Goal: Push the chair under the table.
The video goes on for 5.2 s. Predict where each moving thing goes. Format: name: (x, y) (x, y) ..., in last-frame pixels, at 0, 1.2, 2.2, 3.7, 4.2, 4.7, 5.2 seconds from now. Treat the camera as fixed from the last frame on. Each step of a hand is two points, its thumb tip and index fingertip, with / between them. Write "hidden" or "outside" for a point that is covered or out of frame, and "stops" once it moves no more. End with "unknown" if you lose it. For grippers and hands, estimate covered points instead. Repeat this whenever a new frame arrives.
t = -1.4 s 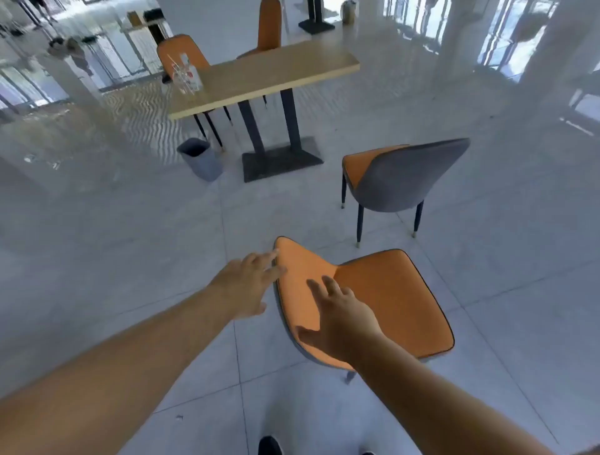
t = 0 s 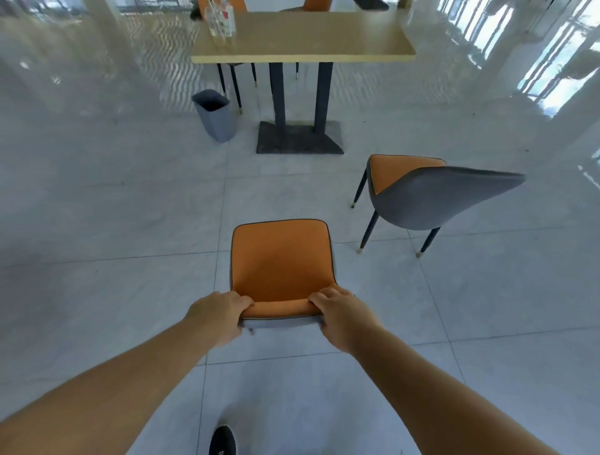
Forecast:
orange chair with grey back: (281, 272) (272, 153) (276, 102) (283, 120) stops
orange chair with grey back: (424, 192) (424, 192) (424, 192) (421, 187) (414, 180) (377, 138) (361, 104)
left hand: (246, 321)/(257, 304) (245, 156)/(251, 150) (249, 82)/(256, 80) (482, 176)/(468, 172) (443, 167)/(439, 165) (384, 119)/(382, 117) (361, 90)/(362, 89)
right hand: (320, 316)/(312, 301) (294, 152)/(286, 147) (293, 84)/(286, 80) (498, 182)/(501, 169) (471, 173)/(462, 167) (409, 126)/(403, 121) (387, 92)/(383, 91)

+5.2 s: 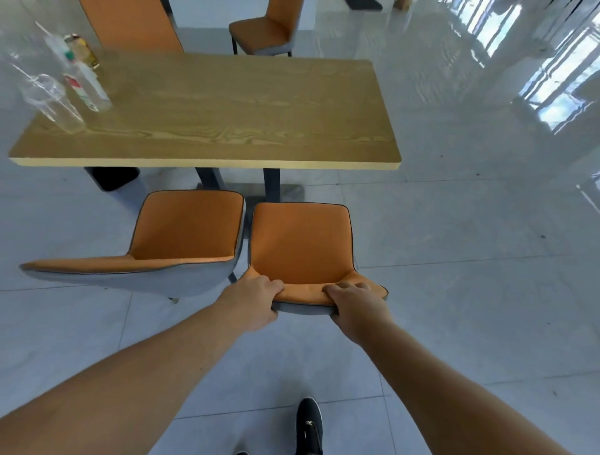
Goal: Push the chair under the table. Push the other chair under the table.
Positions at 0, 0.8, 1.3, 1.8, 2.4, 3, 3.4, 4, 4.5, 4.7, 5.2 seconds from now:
orange chair with grey back: (173, 246) (168, 238) (158, 238) (166, 241) stops
orange chair with grey back: (302, 255) (297, 234) (282, 238) (301, 246) stops
left hand: (277, 307)/(282, 295) (181, 270)/(187, 255) (156, 285)/(156, 276) (225, 152)/(216, 120) outside outside outside outside outside outside outside
right hand: (330, 307)/(325, 292) (277, 279)/(280, 266) (258, 278)/(255, 278) (254, 159)/(283, 139) outside outside outside outside outside outside outside

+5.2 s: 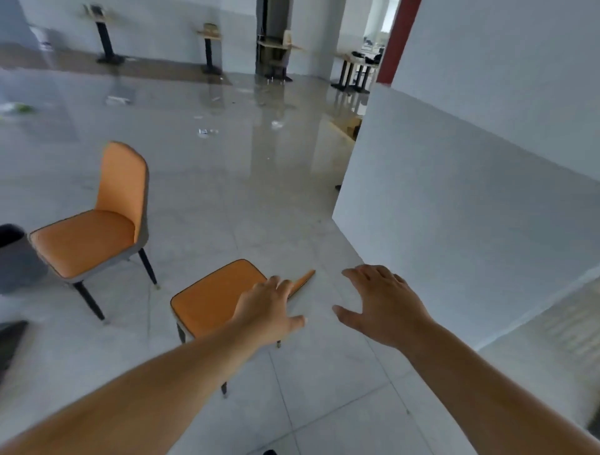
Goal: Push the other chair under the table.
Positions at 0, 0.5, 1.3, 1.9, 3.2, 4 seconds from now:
orange chair with grey back: (225, 296) (239, 303) (195, 336) (56, 423) outside outside
left hand: (308, 317)/(290, 282) (277, 315)/(271, 311) (242, 348)/(239, 350) (109, 409)/(96, 415) outside (122, 139)/(95, 142)
right hand: (334, 305)/(345, 269) (306, 286)/(298, 263) (259, 303)/(246, 303) (122, 340)/(108, 351) (7, 276)/outside (122, 130)/(110, 122)

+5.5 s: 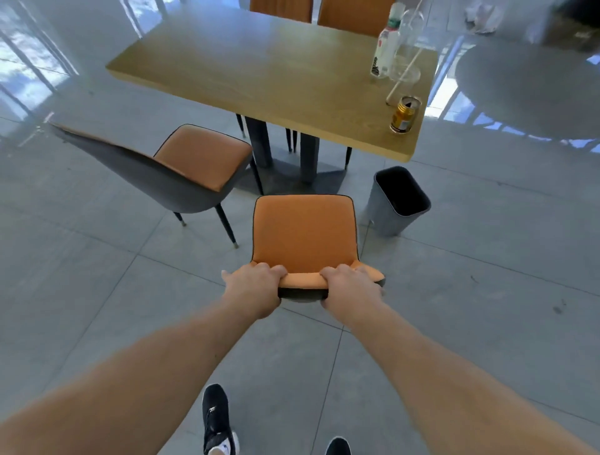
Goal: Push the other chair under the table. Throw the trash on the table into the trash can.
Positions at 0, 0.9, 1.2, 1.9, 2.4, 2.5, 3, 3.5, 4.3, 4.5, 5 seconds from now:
orange chair with grey back: (178, 171) (178, 171) (178, 171) (168, 154) (164, 152) (164, 147) (192, 145) stops
orange chair with grey back: (306, 244) (288, 181) (280, 187) (276, 188) (264, 188) (262, 185) (316, 142) stops
left hand: (273, 292)/(284, 282) (240, 185)/(249, 176) (217, 190)/(228, 179) (132, 157)/(125, 155) (143, 161)/(136, 160) (148, 163)/(144, 158) (255, 26)/(269, 6) (589, 45)/outside (469, 5)/outside (457, 6)/(407, 5) (468, 44)/(412, 62)
right hand: (329, 297)/(324, 282) (273, 197)/(280, 188) (258, 210)/(269, 198) (209, 191)/(213, 184) (188, 191)/(188, 184) (178, 183)/(187, 180) (281, 36)/(335, 7) outside (489, 13)/outside (482, 18)/outside (463, 49)/(431, 22)

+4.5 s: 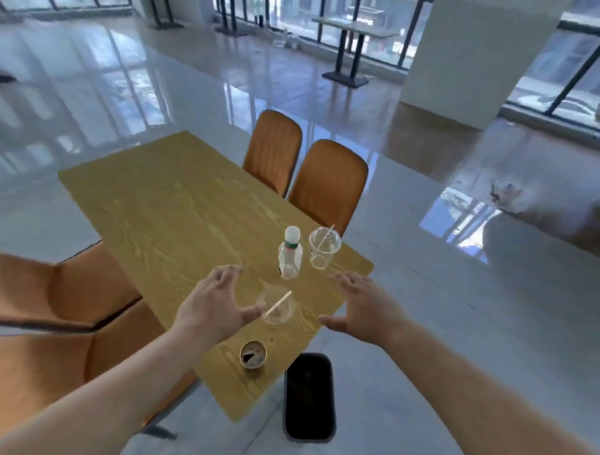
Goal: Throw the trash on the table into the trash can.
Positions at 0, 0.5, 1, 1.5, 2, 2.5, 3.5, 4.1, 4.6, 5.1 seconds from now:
gold drink can: (253, 356) (253, 356) (252, 356) (320, 387) (323, 398) (310, 406) hidden hidden hidden hidden
clear plastic cup with white straw: (277, 306) (277, 306) (273, 305) (325, 331) (339, 353) (313, 368) hidden hidden hidden hidden
clear plastic bottle with white cap: (291, 253) (291, 253) (291, 253) (291, 253) (291, 253) (291, 253) (287, 251) (300, 346) (320, 409) (317, 422)
clear plastic cup with thin straw: (323, 247) (323, 247) (323, 247) (323, 247) (323, 247) (323, 246) (323, 244) (324, 308) (339, 354) (331, 370)
left hand: (269, 303)/(239, 264) (277, 351)/(217, 334) (273, 349)/(236, 347) (342, 373)/(308, 383) (340, 388)/(312, 395) (324, 396)/(297, 403) (310, 251)/(278, 248) (322, 339)/(295, 341) (340, 399)/(306, 404) (330, 410)/(310, 421)
right hand: (317, 316)/(331, 271) (308, 329)/(296, 274) (279, 321)/(263, 272) (355, 346)/(313, 315) (361, 369)/(328, 340) (326, 385)/(303, 350) (330, 255)/(319, 221) (340, 327)/(316, 292) (355, 375)/(327, 340) (340, 387)/(322, 358)

